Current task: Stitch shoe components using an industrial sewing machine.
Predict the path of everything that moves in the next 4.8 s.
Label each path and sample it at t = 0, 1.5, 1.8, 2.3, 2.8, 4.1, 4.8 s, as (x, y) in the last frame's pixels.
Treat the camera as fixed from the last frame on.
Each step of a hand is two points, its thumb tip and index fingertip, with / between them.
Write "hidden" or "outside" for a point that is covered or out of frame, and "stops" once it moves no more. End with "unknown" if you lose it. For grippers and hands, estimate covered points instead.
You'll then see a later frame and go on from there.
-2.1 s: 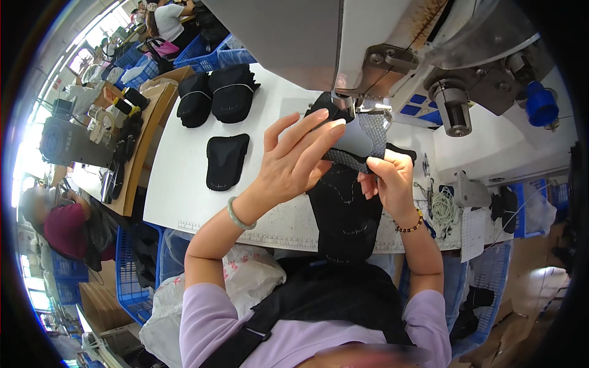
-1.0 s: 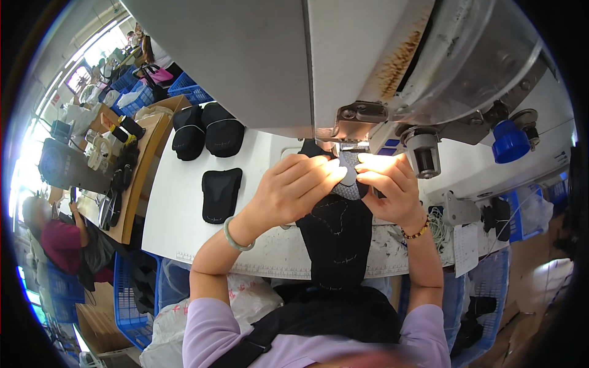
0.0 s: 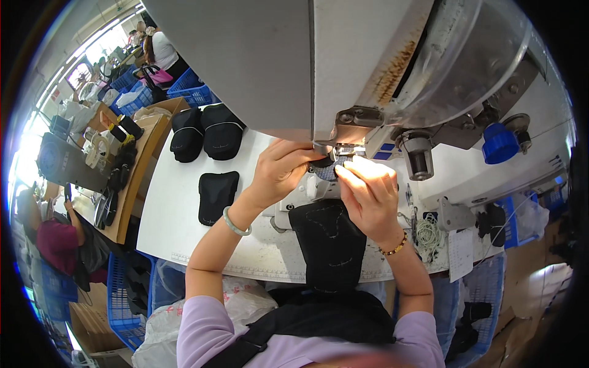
black mesh shoe tongue with overlay: (327, 166) (327, 168) (322, 183) (329, 184) (336, 183) (325, 167) (308, 163)
left hand: (306, 160)/(320, 153) (310, 177)/(320, 162) (301, 184)/(323, 164) (301, 195)/(328, 170) (305, 197)/(332, 168) (303, 163)/(308, 150) (309, 144)/(316, 129)
right hand: (341, 183)/(339, 170) (346, 182)/(344, 169) (346, 186)/(345, 176) (337, 203)/(335, 192) (359, 195)/(352, 187) (349, 181)/(346, 171) (342, 185)/(339, 172)

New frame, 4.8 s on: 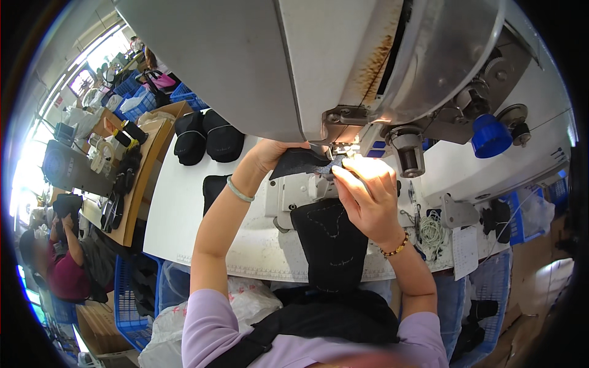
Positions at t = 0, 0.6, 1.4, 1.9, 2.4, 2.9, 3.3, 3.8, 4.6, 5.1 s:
black mesh shoe tongue with overlay: (308, 163) (312, 174) (314, 173) (315, 183) (332, 184) (333, 181) (332, 175) (324, 174) (252, 139) (224, 197)
left hand: (309, 144)/(316, 128) (312, 156)/(323, 148) (307, 166)/(319, 163) (311, 177)/(318, 174) (331, 184)/(333, 176) (339, 182)/(337, 173) (325, 166)/(323, 150) (314, 153)/(323, 152) (236, 129)/(236, 125) (212, 186)/(204, 185)
right hand: (343, 183)/(339, 171) (338, 191)/(333, 175) (345, 196)/(336, 181) (355, 191)/(343, 176) (361, 185)/(360, 169) (365, 182)/(362, 168) (365, 182)/(359, 171) (358, 187)/(352, 174) (380, 182)/(387, 176) (385, 189)/(388, 176)

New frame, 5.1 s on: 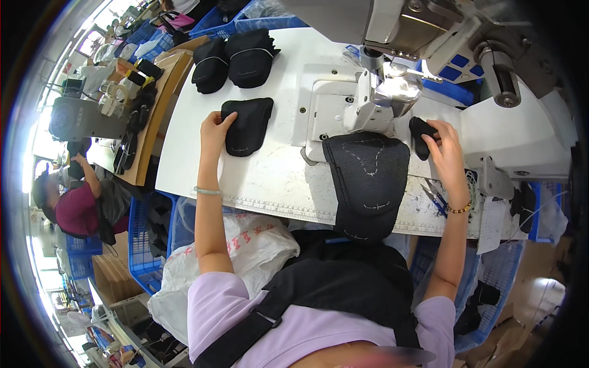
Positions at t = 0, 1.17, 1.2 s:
black shoe tongue with chalk marks: (368, 181) (372, 153) (372, 153)
small black overlay patch: (421, 137) (380, 141) (380, 140)
left hand: (234, 114)/(225, 114) (370, 137)/(365, 115) (372, 136)/(369, 116)
right hand: (425, 136)/(430, 122) (392, 140)/(405, 139) (391, 140)/(405, 139)

